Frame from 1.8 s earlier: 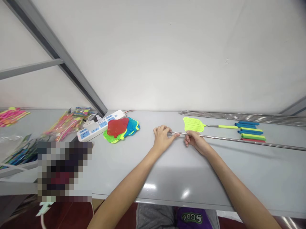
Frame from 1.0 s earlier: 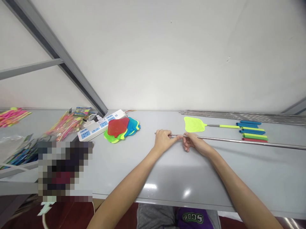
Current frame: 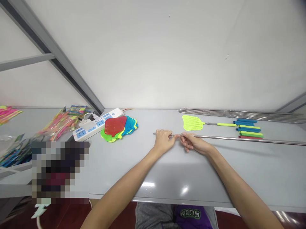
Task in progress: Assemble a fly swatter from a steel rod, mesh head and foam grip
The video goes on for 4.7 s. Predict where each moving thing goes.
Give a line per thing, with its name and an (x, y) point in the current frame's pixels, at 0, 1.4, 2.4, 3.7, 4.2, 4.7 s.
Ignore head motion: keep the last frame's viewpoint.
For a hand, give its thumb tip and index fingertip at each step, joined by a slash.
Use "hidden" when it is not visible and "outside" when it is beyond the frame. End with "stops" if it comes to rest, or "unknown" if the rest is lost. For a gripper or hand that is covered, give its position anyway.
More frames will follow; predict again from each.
left hand: (177, 135)/(171, 141) (176, 135)/(171, 141) (178, 135)/(173, 140) (179, 134)/(176, 136) stops

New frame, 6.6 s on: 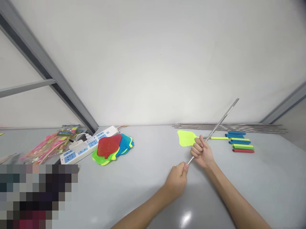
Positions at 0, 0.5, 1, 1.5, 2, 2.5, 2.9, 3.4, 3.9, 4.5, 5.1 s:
left hand: (188, 165)/(184, 175) (186, 161)/(185, 174) (186, 161)/(185, 174) (187, 159)/(186, 173) (186, 160)/(188, 173) (186, 158)/(191, 168) (185, 157)/(187, 166) (185, 158)/(186, 168) (186, 158)/(186, 169) (186, 158)/(186, 169) (188, 162)/(190, 172)
right hand: (202, 137)/(203, 147) (200, 138)/(200, 149) (196, 140)/(197, 151) (195, 139)/(198, 149) (197, 138)/(199, 148) (198, 137)/(200, 146) (201, 136)/(202, 144) (203, 136)/(203, 144) (205, 135)/(204, 142) (206, 135)/(204, 141) (205, 134)/(205, 144)

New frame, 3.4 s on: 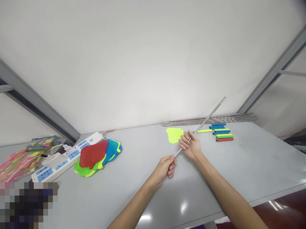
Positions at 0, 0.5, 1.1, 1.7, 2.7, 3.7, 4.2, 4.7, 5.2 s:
left hand: (174, 155)/(176, 164) (175, 155)/(176, 166) (175, 155)/(176, 166) (177, 159)/(180, 168) (179, 160)/(181, 170) (176, 158)/(176, 168) stops
right hand: (189, 131)/(189, 139) (190, 131)/(190, 137) (191, 130)/(190, 136) (190, 129)/(191, 139) (187, 130)/(189, 140) (186, 132)/(188, 142) (185, 132)/(186, 143) (183, 134)/(184, 146) (182, 134)/(185, 143)

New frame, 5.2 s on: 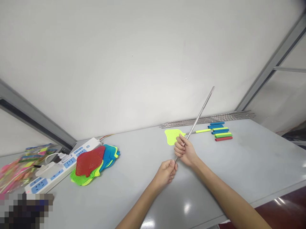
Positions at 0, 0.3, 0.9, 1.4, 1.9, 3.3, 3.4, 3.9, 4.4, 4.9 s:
telescopic steel rod: (191, 132) (191, 131) (197, 131) (196, 131) (193, 132) (189, 130) (188, 130) (195, 126) stops
right hand: (180, 136)/(183, 145) (181, 135)/(184, 144) (187, 131)/(189, 140) (187, 131)/(189, 140) (186, 132)/(187, 141) (177, 139)/(180, 149) (177, 139)/(181, 149) (180, 138)/(184, 148) (179, 138)/(182, 147) (181, 136)/(183, 144)

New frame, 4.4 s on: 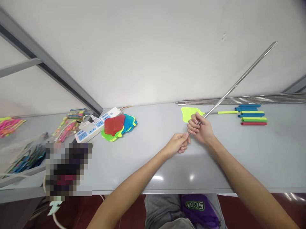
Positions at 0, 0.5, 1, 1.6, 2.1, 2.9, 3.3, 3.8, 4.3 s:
telescopic steel rod: (222, 99) (219, 100) (220, 106) (219, 104) (222, 104) (219, 109) (227, 105) (218, 109) (223, 115)
left hand: (188, 133)/(190, 142) (188, 133)/(188, 142) (189, 135)/(187, 144) (186, 134)/(185, 144) (186, 131)/(191, 141) (186, 133)/(182, 142) (185, 131)/(183, 141) (186, 131)/(187, 138) (185, 130)/(186, 135)
right hand: (197, 113)/(198, 123) (198, 112)/(200, 120) (204, 110)/(206, 122) (198, 114)/(199, 127) (201, 111)/(203, 123) (200, 115)/(201, 128) (201, 113)/(199, 126) (205, 110)/(198, 115) (222, 110)/(214, 110)

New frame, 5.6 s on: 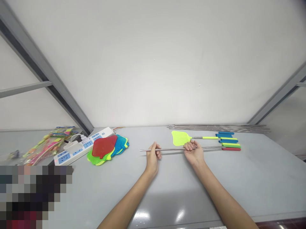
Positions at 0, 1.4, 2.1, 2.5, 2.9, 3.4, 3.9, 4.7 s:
telescopic steel rod: (184, 149) (182, 155) (188, 154) (186, 153) (190, 153) (188, 159) (186, 159) (184, 156)
left hand: (156, 142)/(160, 148) (169, 154)/(166, 162) (168, 154)/(163, 162) (168, 150)/(178, 170) (177, 157)/(173, 148) (176, 159)/(166, 166) (176, 160)/(170, 164) (176, 158)/(170, 165)
right hand: (193, 140)/(194, 143) (193, 143)/(194, 150) (195, 143)/(195, 152) (196, 141)/(194, 149) (196, 142)/(194, 150) (193, 149)/(190, 158) (191, 148)/(190, 157) (192, 145)/(190, 155)

